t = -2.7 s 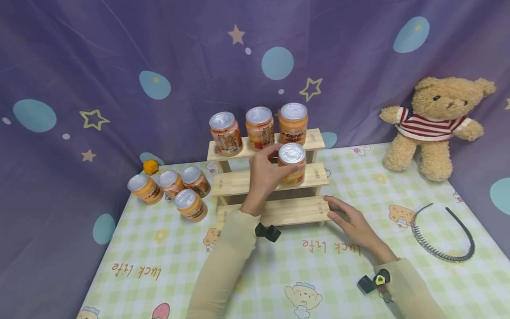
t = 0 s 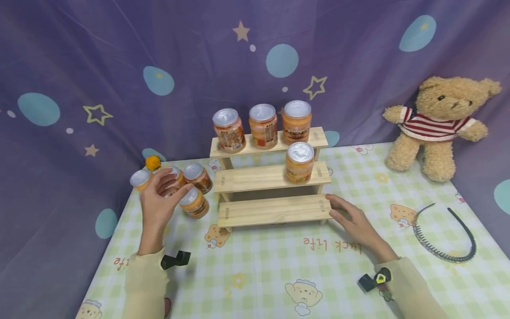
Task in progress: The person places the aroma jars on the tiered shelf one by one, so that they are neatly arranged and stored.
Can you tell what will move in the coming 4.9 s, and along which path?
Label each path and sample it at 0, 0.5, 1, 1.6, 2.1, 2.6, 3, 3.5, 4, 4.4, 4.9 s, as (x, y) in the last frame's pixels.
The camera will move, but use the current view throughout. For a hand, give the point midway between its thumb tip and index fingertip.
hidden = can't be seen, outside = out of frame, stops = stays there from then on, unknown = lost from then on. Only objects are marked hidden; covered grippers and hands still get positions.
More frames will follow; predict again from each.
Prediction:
orange aroma jar with silver lid: (194, 203) (194, 203) (193, 202) (193, 201) (190, 201) (186, 197) (188, 191) (201, 182) (227, 174) (248, 171) (261, 168)
left hand: (176, 177) (179, 191) (184, 196) (184, 197) (181, 196) (175, 192) (177, 186) (190, 175) (218, 167) (240, 163) (255, 160)

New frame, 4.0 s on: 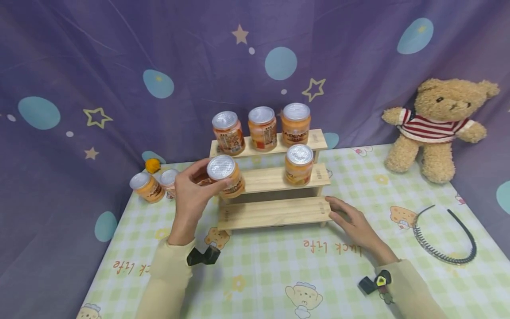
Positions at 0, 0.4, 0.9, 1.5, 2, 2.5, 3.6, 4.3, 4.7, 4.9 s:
orange aroma jar with silver lid: (226, 176) (248, 173) (261, 170) (265, 168) stops
left hand: (217, 169) (240, 165) (255, 163) (259, 161) (260, 160) (250, 160) (165, 172) (132, 176) (126, 179) (128, 181)

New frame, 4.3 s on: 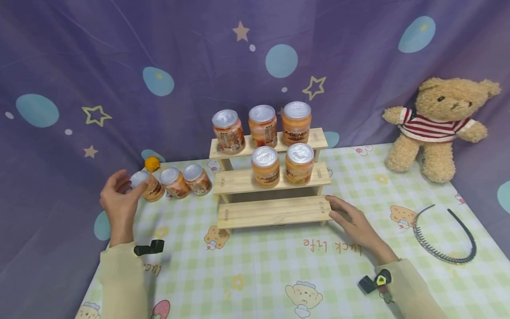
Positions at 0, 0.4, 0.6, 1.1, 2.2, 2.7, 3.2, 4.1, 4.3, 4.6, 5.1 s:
orange aroma jar with silver lid: (147, 186) (147, 186) (147, 186) (147, 185) (146, 186) (141, 189) (134, 189) (145, 178) (151, 178) (163, 176) (184, 173)
left hand: (131, 174) (125, 177) (127, 180) (134, 182) (135, 180) (128, 182) (122, 181) (133, 173) (139, 171) (151, 169) (174, 166)

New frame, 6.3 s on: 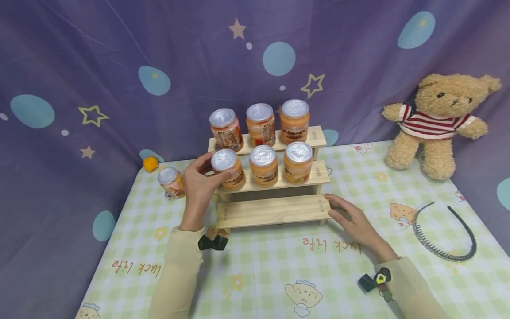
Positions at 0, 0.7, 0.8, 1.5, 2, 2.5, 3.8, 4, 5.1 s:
left hand: (220, 162) (222, 161) (221, 161) (170, 158) (154, 167) (159, 175) (161, 178) (158, 179) (153, 184)

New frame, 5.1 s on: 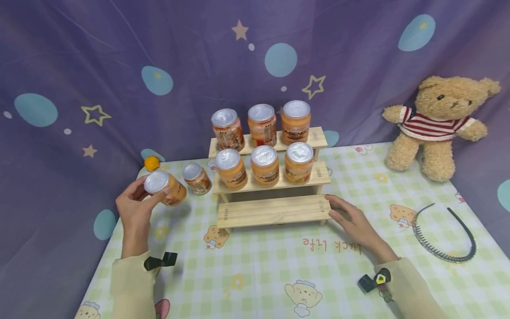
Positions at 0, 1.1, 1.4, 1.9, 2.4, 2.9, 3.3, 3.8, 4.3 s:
orange aroma jar with silver lid: (166, 188) (215, 198) (234, 199) (263, 202) (283, 205) stops
left hand: (154, 183) (205, 192) (226, 194) (258, 198) (279, 201) (281, 197) (281, 197) (263, 198) (215, 188)

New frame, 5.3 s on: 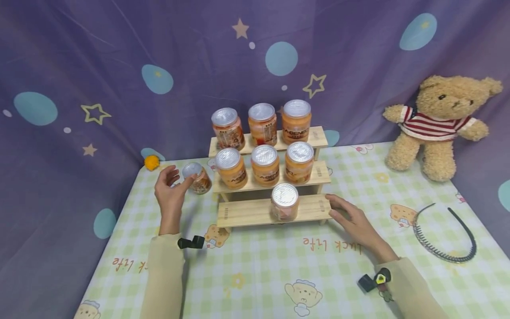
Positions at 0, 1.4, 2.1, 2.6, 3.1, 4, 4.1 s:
orange aroma jar with silver lid: (198, 178) (197, 178) (192, 181) (186, 180) (188, 184) (217, 198) (222, 198)
left hand: (179, 170) (187, 172) (182, 174) (178, 173) (178, 177) (209, 191) (214, 192)

